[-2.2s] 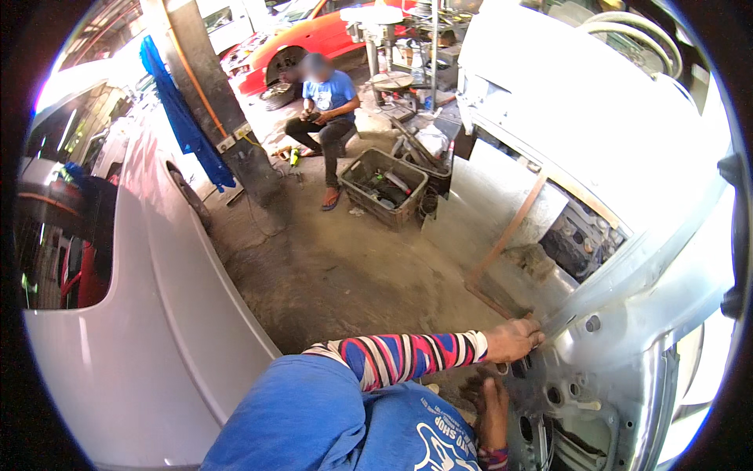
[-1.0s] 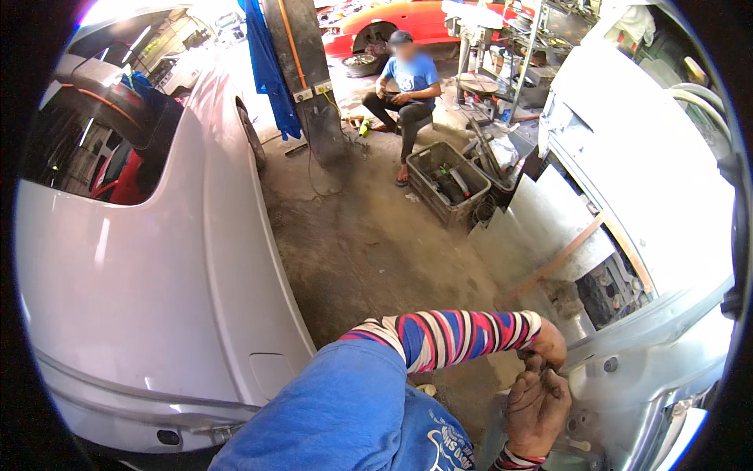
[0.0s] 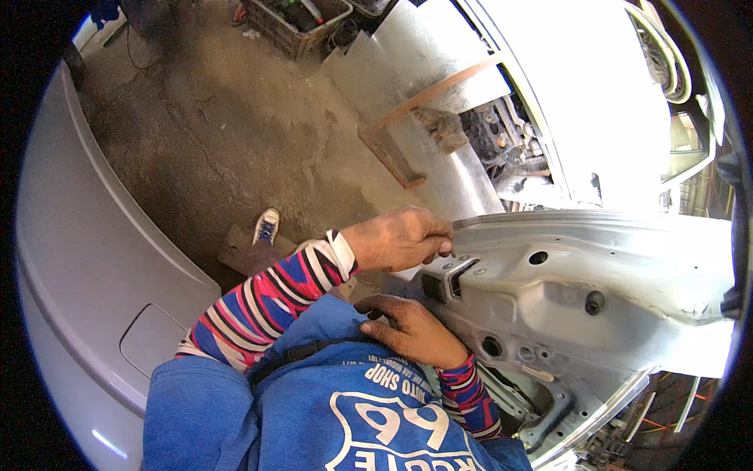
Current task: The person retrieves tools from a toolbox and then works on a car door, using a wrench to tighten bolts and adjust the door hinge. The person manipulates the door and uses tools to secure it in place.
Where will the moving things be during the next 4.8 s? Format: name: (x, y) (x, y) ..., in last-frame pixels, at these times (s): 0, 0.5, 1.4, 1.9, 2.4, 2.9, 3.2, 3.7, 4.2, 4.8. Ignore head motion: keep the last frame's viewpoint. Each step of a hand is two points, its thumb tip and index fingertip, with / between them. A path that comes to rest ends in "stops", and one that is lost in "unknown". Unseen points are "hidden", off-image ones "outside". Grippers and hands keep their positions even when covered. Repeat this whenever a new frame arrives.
silver car door: (553, 347) (536, 358) (531, 359) (525, 362) (521, 372) (521, 376) (526, 374) (527, 375) (525, 371) (518, 373)
thin screwdriver: hidden hidden hidden (402, 273) (381, 254) hidden hidden hidden hidden (416, 268)
left hand: (451, 244)/(442, 247) (443, 257)/(439, 257) (448, 258)/(439, 261) (434, 266)/(420, 266) (434, 244)/(414, 254) (419, 262)/(420, 254) (444, 248)/(443, 246) (450, 249)/(453, 248) (450, 249)/(447, 244) (450, 249)/(440, 260)
right hand: (366, 327)/(362, 307) (416, 383)/(413, 358) (452, 341)/(463, 331) (449, 337)/(463, 327) (449, 341)/(457, 338) (449, 339)/(467, 334) (452, 338)/(465, 335) (449, 339)/(463, 333) (449, 335)/(461, 330) (444, 335)/(456, 332)

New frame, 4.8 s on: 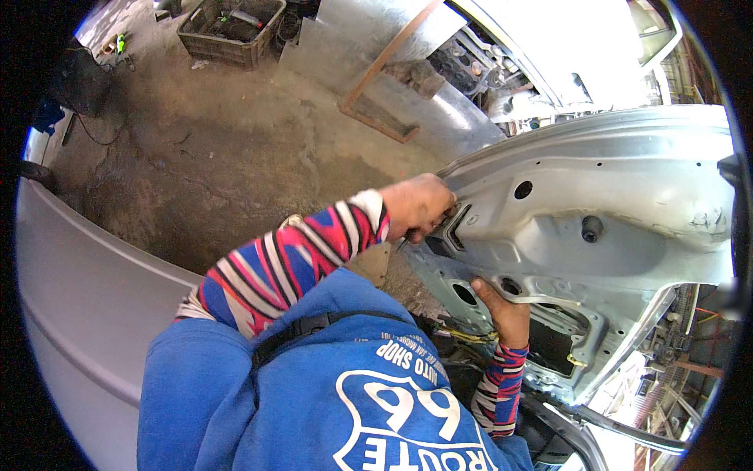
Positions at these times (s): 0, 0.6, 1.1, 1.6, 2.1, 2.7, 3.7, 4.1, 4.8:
silver car door: (553, 300) (560, 304) (555, 298) (563, 304) (574, 310) (571, 319) (561, 268) (552, 258) (581, 280)
thin screwdriver: (429, 228) (420, 195) (400, 203) (427, 169) (436, 162) (396, 163) hidden hidden hidden
left hand: (454, 201)/(449, 213) (437, 183)/(430, 193) (388, 189)/(398, 193) (420, 157)/(429, 164) (435, 142)/(441, 164) (402, 161)/(397, 169) (379, 239)/(369, 232) (351, 253)/(335, 242) (310, 270)/(296, 265)
right hand: (474, 283)/(486, 275) (470, 280)/(487, 279) (483, 278)/(499, 276) (506, 284)/(525, 275) (548, 296)/(550, 277) (530, 275)/(539, 281) (531, 265)/(549, 261) (531, 254)/(551, 248) (554, 252)/(563, 252)

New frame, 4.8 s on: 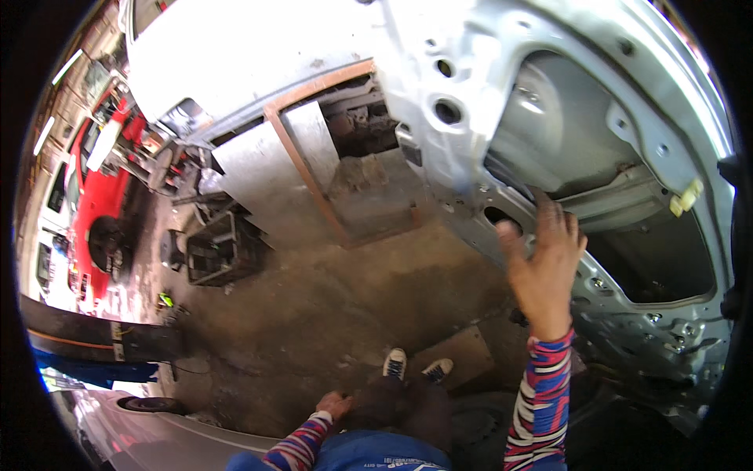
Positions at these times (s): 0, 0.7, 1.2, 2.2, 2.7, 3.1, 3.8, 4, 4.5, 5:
silver car door: (612, 200) (618, 200) (602, 212) (542, 223) (542, 235) (528, 241) (530, 233) (558, 235) (587, 247) (609, 243)
thin screwdriver: hidden hidden hidden hidden hidden hidden hidden hidden (373, 419) (374, 438)
left hand: (351, 399)/(345, 399) (341, 423)/(338, 428) (362, 420)/(359, 424) (387, 390)/(393, 396) (388, 413)/(395, 417) (385, 423)/(386, 424) (377, 425)/(373, 424) (367, 426)/(368, 425) (359, 411)/(372, 407) (345, 432)/(356, 423)
right hand: (511, 220)/(540, 195) (484, 151)/(472, 129) (461, 167)/(455, 155) (373, 196)/(384, 204) (402, 183)/(379, 191) (409, 186)/(371, 200) (389, 231)/(371, 219) (431, 255)/(434, 250) (462, 307)/(470, 270) (468, 276)/(462, 261)

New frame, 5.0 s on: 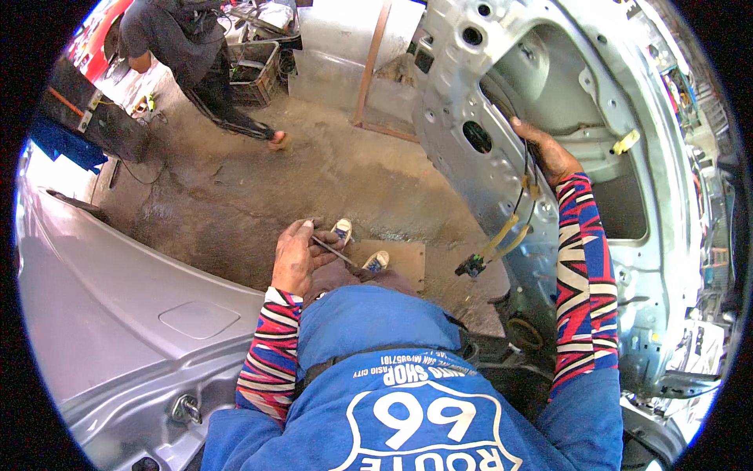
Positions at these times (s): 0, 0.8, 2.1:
silver car door: (594, 159) (553, 168) (595, 163)
thin screwdriver: (327, 247) hidden (387, 195)
left hand: (308, 223)/(320, 224) (439, 121)/(429, 123) (391, 189)/(387, 183)
right hand: (509, 119)/(496, 126) (468, 118)/(456, 108) (491, 106)/(480, 113)

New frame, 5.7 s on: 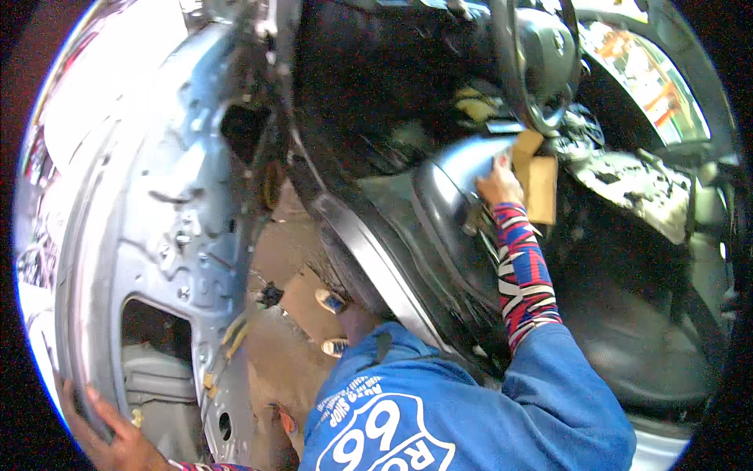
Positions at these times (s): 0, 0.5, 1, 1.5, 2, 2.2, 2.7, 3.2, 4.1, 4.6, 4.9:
silver car door: hidden (152, 295) (152, 440) (152, 440) (133, 408) (136, 424) (133, 432) (138, 424) (134, 386) (137, 406) (136, 426)
ratchet wrench with socket: hidden (490, 175) (370, 210) outside outside outside outside (260, 435) (244, 423) stops
right hand: (482, 177)/(497, 168) (490, 141)/(500, 150) (396, 189)/(388, 157) (205, 456)/(193, 449) (182, 459)/(168, 460) (187, 468)/outside outside (189, 468)/(177, 470) (196, 430)/(204, 428) (196, 435)/(203, 428) (188, 431)/(189, 428)

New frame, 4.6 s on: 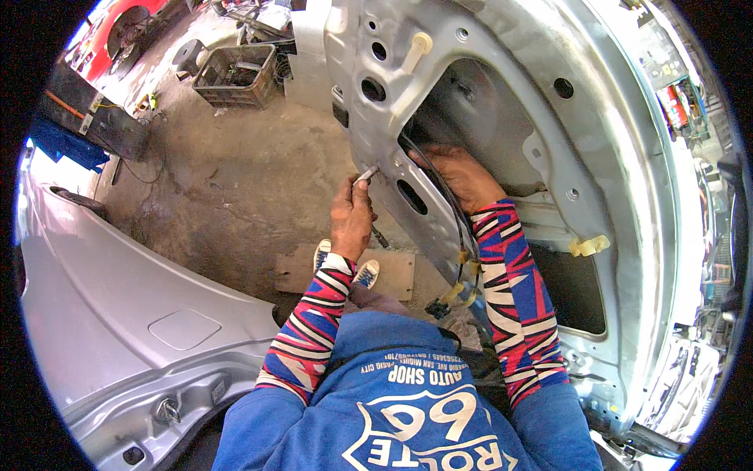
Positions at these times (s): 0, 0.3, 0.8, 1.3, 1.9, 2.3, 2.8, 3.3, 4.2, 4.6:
ratchet wrench with socket: (365, 198) (362, 196) (362, 196) (368, 205) (395, 177) (415, 176) (435, 176) (458, 170) (454, 190) (470, 194)
left hand: (364, 181)/(365, 181) (361, 184)/(362, 183) (359, 184)/(360, 184) (368, 182)/(374, 193) (402, 166)/(397, 165) (421, 167)/(414, 166) (447, 161)/(440, 157) (471, 156)/(464, 157) (475, 171)/(470, 177) (486, 174)/(484, 180)
right hand: (413, 157)/(405, 163) (427, 162)/(423, 158) (365, 230)/(369, 222) (372, 233)/(374, 235) (399, 217)/(401, 217) (408, 215)/(411, 218) (432, 203)/(431, 207) (446, 194)/(444, 201) (450, 203)/(448, 211) (467, 213)/(469, 219)

